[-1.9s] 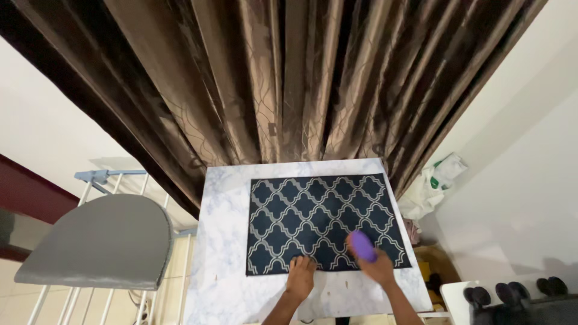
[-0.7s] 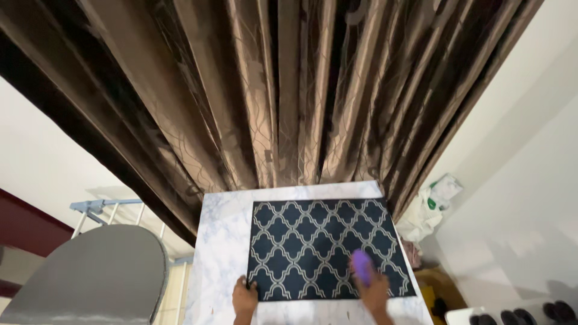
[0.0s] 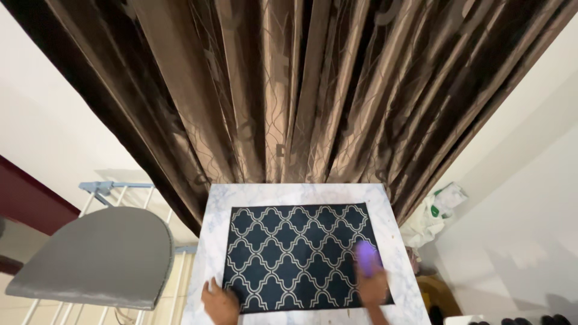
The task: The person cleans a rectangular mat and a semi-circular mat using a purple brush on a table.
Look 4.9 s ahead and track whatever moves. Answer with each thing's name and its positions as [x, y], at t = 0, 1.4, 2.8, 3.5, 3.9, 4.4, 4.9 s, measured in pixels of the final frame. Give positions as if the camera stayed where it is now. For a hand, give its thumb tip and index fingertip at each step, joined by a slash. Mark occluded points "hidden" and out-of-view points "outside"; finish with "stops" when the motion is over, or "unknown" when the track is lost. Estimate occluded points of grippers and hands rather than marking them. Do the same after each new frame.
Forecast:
dark patterned rectangular mat: [303, 255] [293, 235] [302, 249] [305, 248] [307, 253] [310, 248] [309, 244]
purple scrub brush: [366, 258] [308, 256] [394, 260] [400, 258] [365, 250] [350, 268] [305, 269]
left hand: [233, 285]/[215, 272] [273, 261]/[256, 244] [273, 271]/[257, 256] [277, 272]/[259, 258] [298, 299]/[263, 270] [284, 292]/[259, 252] [281, 291]/[253, 254]
right hand: [358, 262]/[373, 258] [301, 266]/[306, 242] [381, 261]/[399, 251] [388, 261]/[404, 248] [357, 260]/[365, 245] [348, 283]/[356, 257] [302, 281]/[316, 259]

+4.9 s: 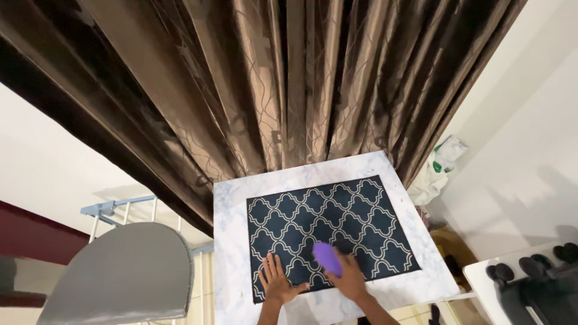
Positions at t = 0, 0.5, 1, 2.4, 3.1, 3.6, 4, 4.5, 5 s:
dark patterned rectangular mat: [325, 235] [319, 239] [314, 232] [336, 245] [342, 278] [345, 278] [338, 275] [336, 268] [337, 265]
purple scrub brush: [328, 259] [403, 243] [301, 233] [402, 195] [359, 257] [385, 202] [348, 271] [413, 190] [328, 260]
left hand: [309, 286]/[273, 257] [306, 292]/[269, 259] [297, 238]/[282, 226] [319, 254]/[300, 246] [328, 298]/[301, 300] [333, 297]/[306, 304] [328, 296]/[300, 303] [317, 279]/[291, 281] [340, 252]/[312, 267]
right hand: [328, 272]/[336, 247] [391, 247]/[414, 236] [301, 247]/[304, 225] [392, 201]/[405, 183] [367, 269]/[356, 244] [377, 213]/[389, 193] [355, 282]/[345, 258] [406, 200]/[410, 184] [351, 267]/[340, 261]

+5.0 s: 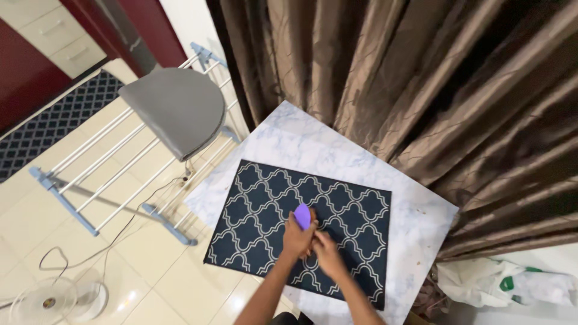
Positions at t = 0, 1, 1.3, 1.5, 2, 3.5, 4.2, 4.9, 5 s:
dark patterned rectangular mat: [305, 228] [300, 231] [299, 232] [303, 229] [305, 230] [303, 223] [295, 214] [293, 206] [292, 212]
purple scrub brush: [303, 218] [244, 170] [302, 203] [274, 212] [252, 227] [204, 209] [203, 167] [215, 150] [215, 159]
left hand: [316, 222]/[288, 211] [252, 187]/[237, 170] [313, 226]/[309, 198] [282, 232]/[277, 205] [268, 242]/[251, 218] [227, 219]/[203, 203] [233, 184]/[222, 165] [239, 175]/[230, 151] [241, 184]/[234, 160]
right hand: [312, 240]/[311, 228] [322, 212]/[338, 192] [325, 213]/[339, 192] [326, 209]/[342, 191] [327, 211]/[341, 193] [304, 212]/[321, 201] [292, 192]/[317, 171] [303, 202]/[317, 200] [302, 188]/[319, 179]

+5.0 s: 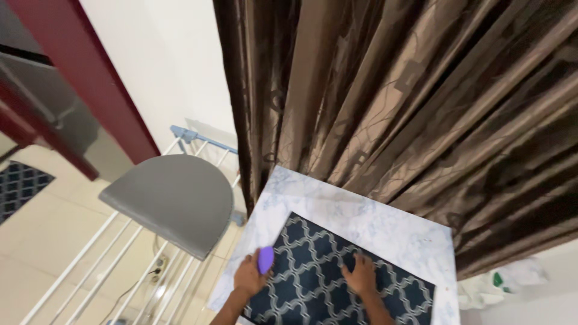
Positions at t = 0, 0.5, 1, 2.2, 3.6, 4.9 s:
dark patterned rectangular mat: [339, 291] [351, 292] [382, 244] [408, 305] [372, 246] [337, 321]
purple scrub brush: [265, 261] [258, 243] [273, 259] [285, 276] stops
left hand: [271, 272]/[257, 247] [267, 254]/[251, 230] [286, 254]/[267, 229] [346, 263]/[348, 260] [298, 251]/[304, 251] [299, 274]/[292, 265]
right hand: [340, 262]/[354, 248] [337, 246]/[346, 244] [421, 231]/[420, 235] [443, 264]/[424, 260] [454, 250]/[445, 242] [405, 319]/[403, 301]

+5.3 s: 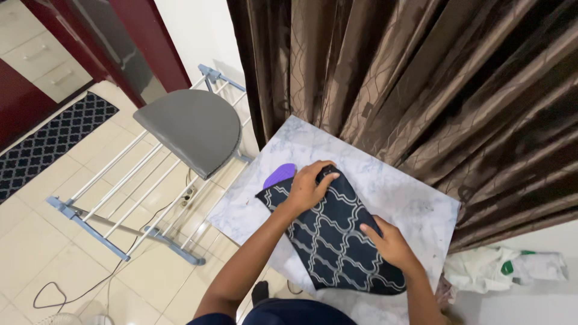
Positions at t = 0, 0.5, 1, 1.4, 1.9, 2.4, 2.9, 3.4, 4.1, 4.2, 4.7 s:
dark patterned rectangular mat: [339, 235] [360, 221] [343, 232] [364, 213] [351, 225] [387, 186] [356, 208] [350, 208] [374, 198] [395, 167] [358, 204]
left hand: [337, 175]/[334, 165] [311, 199]/[322, 207] [317, 228]/[305, 228] [344, 207]/[337, 190] [326, 222]/[325, 210] [353, 188]/[334, 146] [337, 232]/[334, 205] [301, 221]/[317, 207] [342, 183]/[345, 182] [348, 159]/[364, 149] [317, 212]/[328, 207]
right hand: [362, 224]/[363, 219] [417, 214]/[410, 206] [362, 260]/[379, 261] [395, 231]/[412, 218] [375, 246]/[381, 238] [416, 216]/[426, 210] [343, 250]/[353, 241] [362, 261]/[361, 242] [398, 213]/[391, 212] [429, 199]/[422, 176] [375, 241]/[365, 228]

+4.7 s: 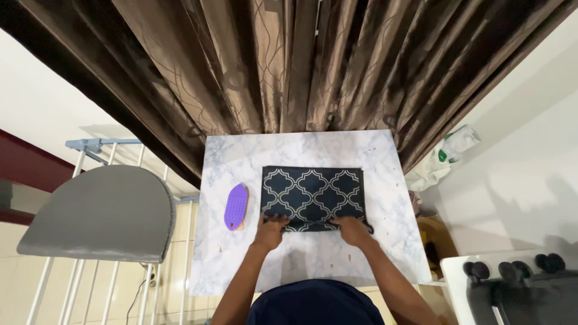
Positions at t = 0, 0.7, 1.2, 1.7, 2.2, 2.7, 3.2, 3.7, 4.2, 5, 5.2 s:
dark patterned rectangular mat: [313, 199] [313, 194] [320, 131] [315, 169] [309, 201] [313, 186] [300, 207] [302, 202] [305, 204] [302, 187] [323, 151]
left hand: [281, 227]/[290, 216] [282, 228]/[291, 215] [273, 180]/[283, 170] [275, 183]/[279, 178] [271, 226]/[276, 221] [270, 164]/[263, 155] [274, 216]/[256, 205] [278, 234]/[271, 217] [298, 246]/[294, 223] [291, 214]/[296, 208] [284, 162]/[285, 146]
right hand: [344, 223]/[330, 215] [341, 222]/[330, 214] [359, 179]/[351, 161] [351, 179]/[340, 169] [341, 232]/[336, 228] [362, 173]/[365, 155] [330, 224]/[346, 205] [329, 247]/[341, 224] [323, 240]/[324, 223] [328, 208]/[325, 204] [355, 159]/[350, 148]

